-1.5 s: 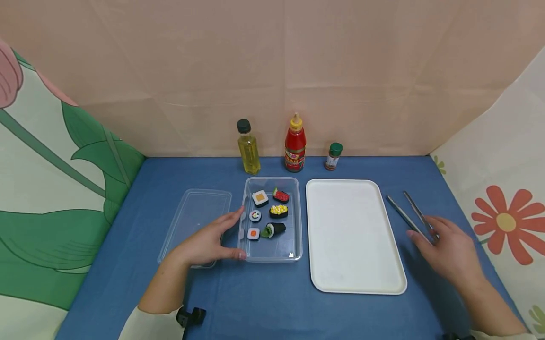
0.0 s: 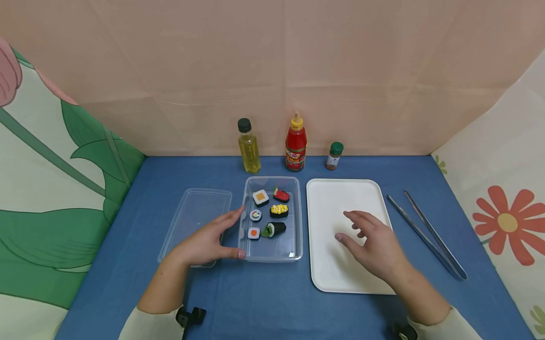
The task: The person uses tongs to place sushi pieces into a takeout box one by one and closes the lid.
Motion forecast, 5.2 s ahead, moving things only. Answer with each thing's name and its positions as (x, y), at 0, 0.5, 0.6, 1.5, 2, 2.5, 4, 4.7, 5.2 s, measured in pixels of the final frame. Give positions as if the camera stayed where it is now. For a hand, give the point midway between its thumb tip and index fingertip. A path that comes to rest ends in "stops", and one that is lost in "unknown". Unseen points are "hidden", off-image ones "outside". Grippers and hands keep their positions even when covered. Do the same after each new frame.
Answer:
clear plastic lid: (197, 227) (197, 227) (197, 227) (197, 227) (197, 227) (197, 227) (194, 223) (191, 213) (194, 211)
right hand: (336, 226) (313, 229) (308, 230) (262, 249) (229, 266) (208, 271) (199, 271) (209, 246) (223, 231)

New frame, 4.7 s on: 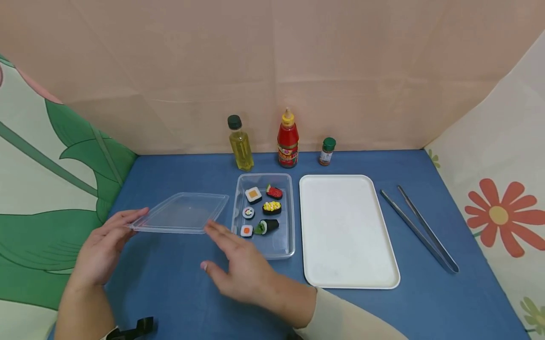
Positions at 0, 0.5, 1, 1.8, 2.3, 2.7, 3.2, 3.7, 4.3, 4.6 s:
clear plastic lid: (181, 212) (184, 211) (174, 213) (209, 204) (238, 198) (253, 201) (262, 211) stops
left hand: (137, 216) (145, 215) (129, 207) (171, 196) (203, 193) (219, 193) (231, 199) (234, 203) (235, 213) (235, 221)
right hand: (199, 245) (212, 230) (219, 224) (247, 223) (269, 213) (281, 209) (287, 209) (287, 214) (285, 218) (283, 224)

